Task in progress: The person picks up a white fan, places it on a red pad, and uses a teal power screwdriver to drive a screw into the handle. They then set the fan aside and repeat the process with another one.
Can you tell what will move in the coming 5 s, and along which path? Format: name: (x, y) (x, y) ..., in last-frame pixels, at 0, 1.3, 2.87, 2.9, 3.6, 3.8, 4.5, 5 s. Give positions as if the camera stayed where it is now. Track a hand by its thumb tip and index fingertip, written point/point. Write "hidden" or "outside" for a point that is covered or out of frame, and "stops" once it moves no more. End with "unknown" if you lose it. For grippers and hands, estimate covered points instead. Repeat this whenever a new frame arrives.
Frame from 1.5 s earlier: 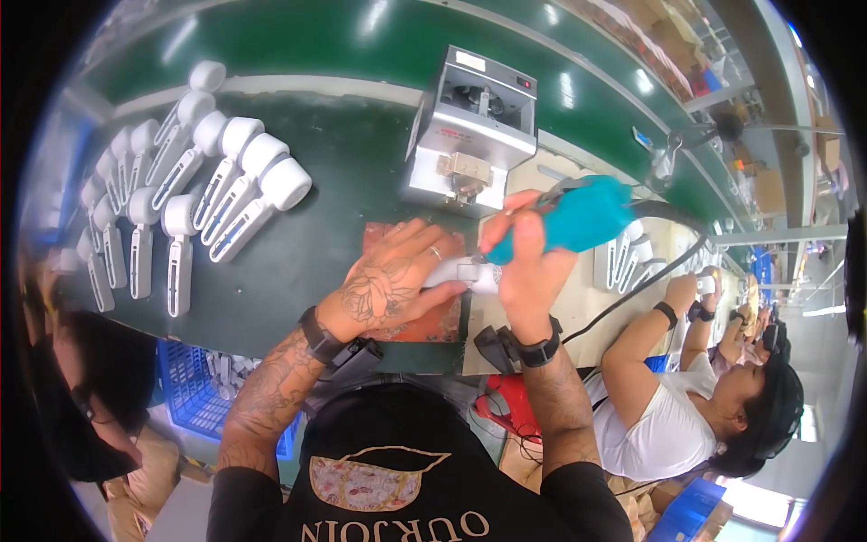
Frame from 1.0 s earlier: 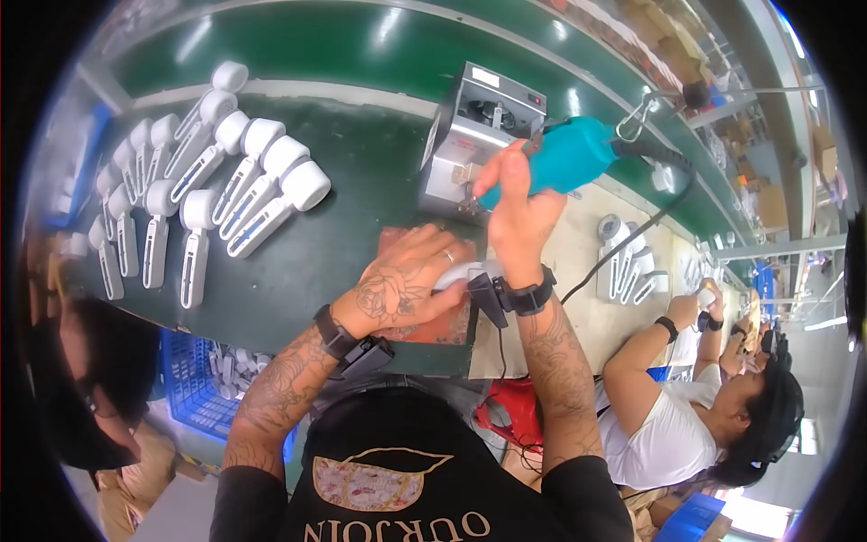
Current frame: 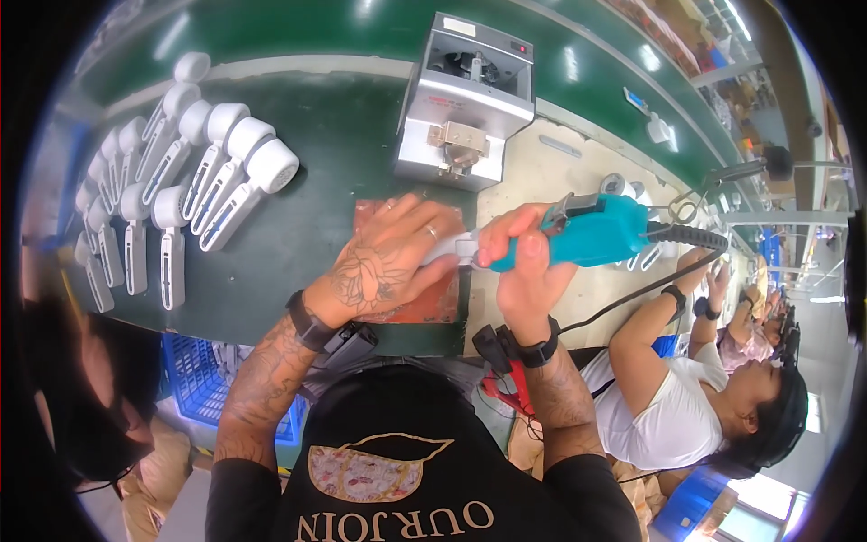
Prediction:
teal power screwdriver: (576, 234) (594, 321) (600, 303) (600, 301) (611, 286) (595, 271) (592, 269) (599, 146)
white handheld fan: (454, 249) (104, 255) (120, 258) stops
white handheld fan: hidden hidden (546, 239) (537, 243) (466, 263) (453, 267) (458, 264) (462, 255)
left hand: (447, 261)/(457, 229) (120, 284)/(106, 275) (536, 244)/(538, 227) (524, 250)/(529, 233) (450, 283)/(457, 250) (448, 283)/(457, 248) (452, 275)/(448, 251) (449, 272)/(454, 231)
right hand: (531, 236)/(514, 224) (595, 331)/(556, 289) (568, 302)/(572, 267) (571, 302)/(570, 263) (589, 307)/(541, 229) (565, 291)/(523, 218) (548, 281)/(516, 211) (568, 133)/(528, 110)

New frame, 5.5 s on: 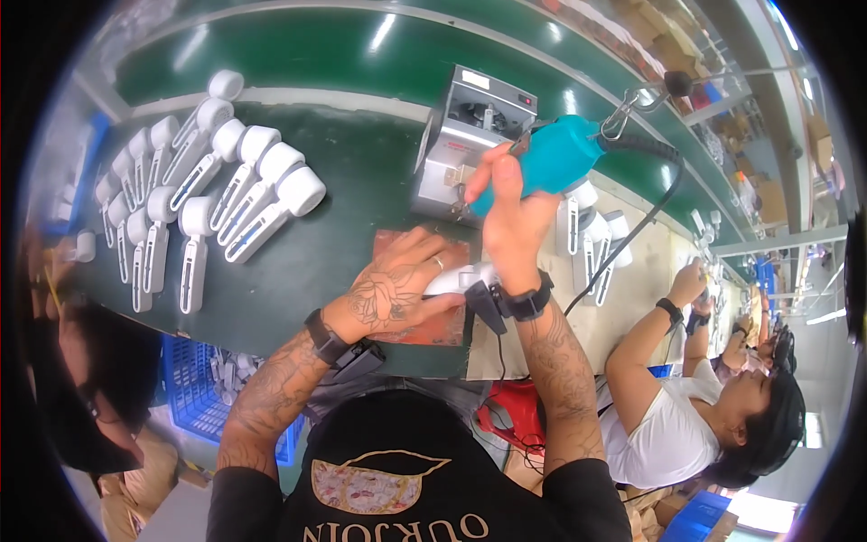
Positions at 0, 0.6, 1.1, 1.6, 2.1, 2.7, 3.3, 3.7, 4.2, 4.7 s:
teal power screwdriver: (549, 160) (561, 233) (562, 227) (556, 158) (588, 273) (574, 267) (562, 278) (630, 349) (599, 342) (589, 359)
white handheld fan: (463, 279) (463, 282) (466, 282) (462, 279) (472, 276) (468, 274) (464, 283) (438, 305) (101, 252) (110, 251)
left hand: (455, 299)/(462, 252) (457, 301)/(462, 263) (455, 300)/(466, 261) (451, 300)/(465, 254) (456, 287)/(463, 261) (454, 287)/(465, 257) (457, 295)/(467, 261) (416, 327)/(417, 292) (104, 275)/(95, 274) (491, 241)/(498, 205)
right hand: (507, 157)/(492, 156) (524, 233)/(505, 219) (524, 224)/(504, 224) (514, 144)/(501, 145) (559, 275)/(532, 240) (532, 270)/(517, 257) (533, 282)/(520, 269) (639, 361)/(604, 317) (582, 344)/(558, 311) (550, 365)/(544, 326)

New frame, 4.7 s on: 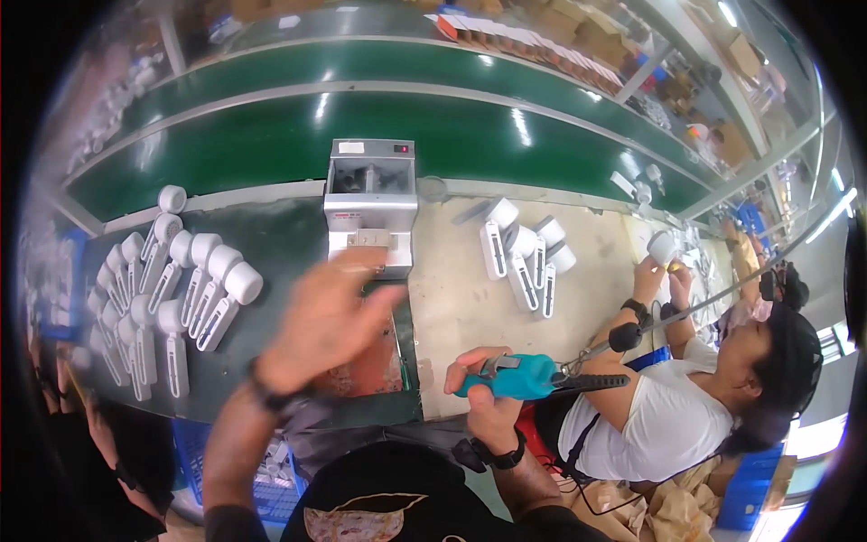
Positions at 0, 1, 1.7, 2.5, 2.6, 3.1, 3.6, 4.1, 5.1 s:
teal power screwdriver: (515, 377) (521, 344) (395, 192) (434, 268) (434, 271) (434, 266) (408, 201) (452, 292) (445, 301)
white handheld fan: (496, 237) (418, 321) (362, 336) (362, 335) (362, 335) (366, 336) (358, 338) (362, 330) (360, 329)
left hand: (381, 294)/(376, 259) (417, 338)/(410, 320) (386, 349)/(379, 314) (384, 351)/(377, 311) (384, 351)/(378, 312) (385, 352)/(380, 314) (384, 350)/(377, 312) (378, 342)/(379, 314) (376, 342)/(379, 310)
right hand: (466, 394)/(463, 356) (488, 356)/(477, 325) (353, 199)/(354, 195) (393, 278)/(392, 266) (392, 277)/(391, 274) (394, 272)/(392, 275) (367, 205)/(366, 204) (409, 303)/(403, 280) (395, 315)/(397, 306)

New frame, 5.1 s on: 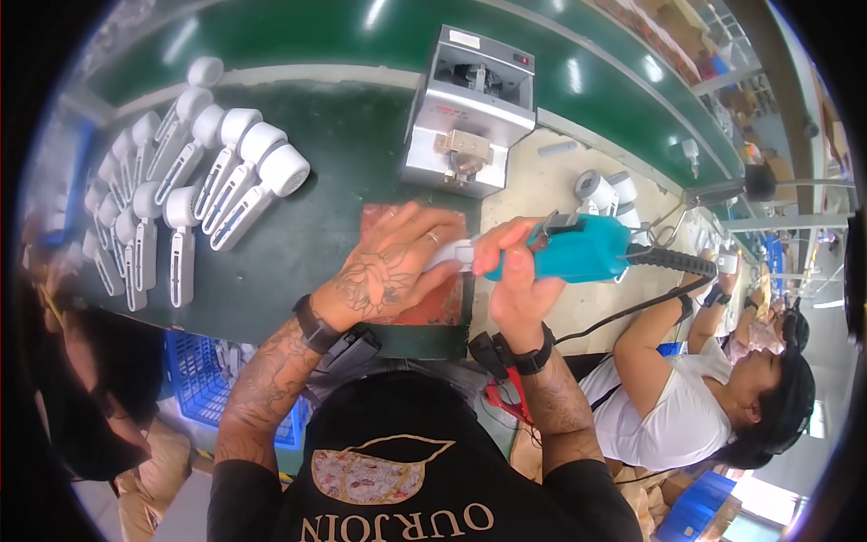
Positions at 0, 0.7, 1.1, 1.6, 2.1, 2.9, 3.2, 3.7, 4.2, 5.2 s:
teal power screwdriver: (569, 251) (594, 342) (578, 331) (585, 340) (590, 349) (596, 381) (605, 320) (634, 290) (549, 116) (561, 213)
white handheld fan: (458, 255) (241, 211) (174, 178) (85, 214) (88, 231) (98, 264) stops
white handheld fan: hidden hidden hidden hidden hidden (590, 214) (582, 246) (470, 276) (445, 256) (451, 257)
left hand: (450, 269)/(462, 234) (246, 247)/(230, 227) (175, 207)/(160, 190) (98, 221)/(89, 217) (96, 256)/(84, 253) (591, 227)/(566, 211) (558, 253)/(552, 234) (461, 277)/(458, 256) (451, 274)/(458, 233) (449, 274)/(450, 237)
right hand: (513, 251)/(504, 238) (601, 363)/(560, 309) (576, 351)/(536, 302) (573, 355)/(548, 312) (548, 361)/(538, 311) (562, 390)/(565, 337) (578, 325)/(577, 286) (611, 301)/(571, 239) (500, 106)/(487, 105) (512, 211)/(498, 206)

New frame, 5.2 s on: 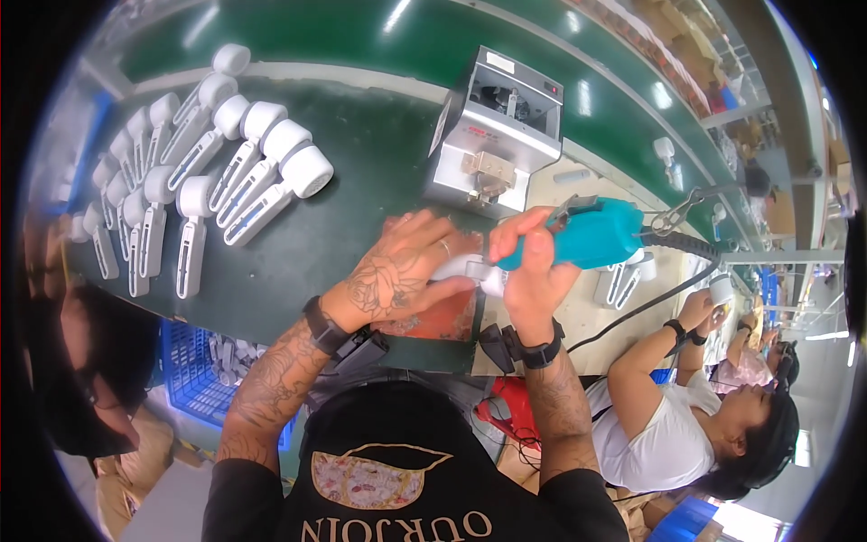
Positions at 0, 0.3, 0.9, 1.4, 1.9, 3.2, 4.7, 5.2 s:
teal power screwdriver: (580, 236) (580, 228) (581, 151) (592, 269) (581, 259) (615, 380) (607, 316) (623, 180)
white handheld fan: (469, 270) (470, 269) (468, 265) (469, 266) (465, 264) (303, 93) stops
white handheld fan: hidden hidden hidden hidden hidden (657, 251) (493, 282) (490, 280)
left hand: (463, 286)/(466, 250) (464, 285)/(467, 249) (458, 273)/(473, 245) (457, 277)/(472, 244) (457, 275)/(471, 245) (483, 174)/(492, 159) (472, 288)/(470, 263) (475, 290)/(481, 255)
right hand: (536, 231)/(520, 224) (537, 221)/(521, 221) (539, 138)/(523, 138) (552, 269)/(533, 237) (537, 264)/(524, 250) (597, 396)/(572, 348) (591, 324)/(561, 282) (594, 157)/(565, 141)

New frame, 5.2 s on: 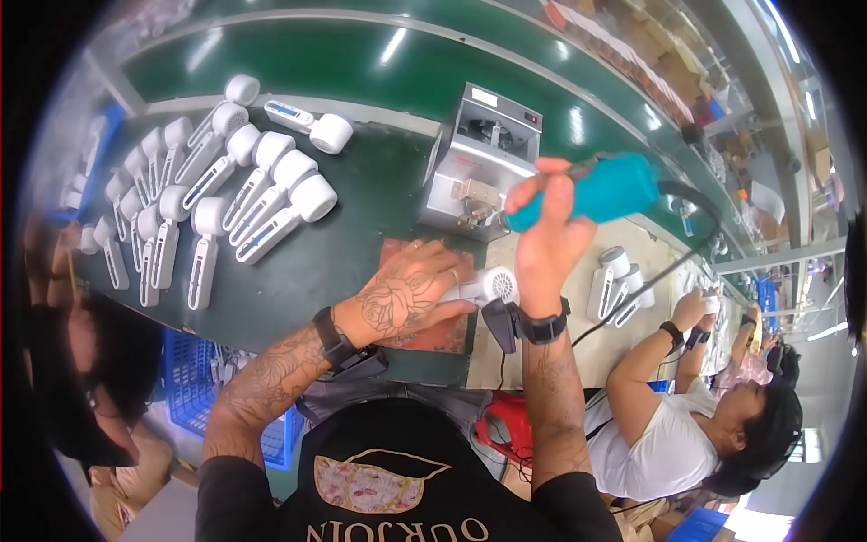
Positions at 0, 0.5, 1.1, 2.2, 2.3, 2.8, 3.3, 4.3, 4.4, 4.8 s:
teal power screwdriver: (592, 194) (547, 174) (557, 241) (554, 180) (579, 224) (562, 275) (559, 271) (591, 372) (591, 374) (574, 370)
white handheld fan: (477, 289) (463, 282) (460, 284) (457, 283) (465, 286) (462, 283) (464, 286) (123, 183) (129, 166) hidden
left hand: (467, 305)/(471, 273) (458, 300)/(468, 264) (459, 301)/(467, 266) (448, 291)/(465, 264) (448, 289)/(466, 263) (453, 293)/(470, 263) (454, 294)/(468, 266) (144, 186)/(130, 174) (159, 178)/(142, 158) (426, 241)/(437, 183)
right hand: (564, 176)/(540, 164) (516, 169)/(502, 171) (520, 235)/(506, 231) (524, 176)/(506, 179) (543, 209)/(522, 204) (529, 275)/(513, 254) (521, 272)/(511, 265) (581, 386)/(553, 345) (577, 387)/(552, 348) (550, 384)/(539, 339)

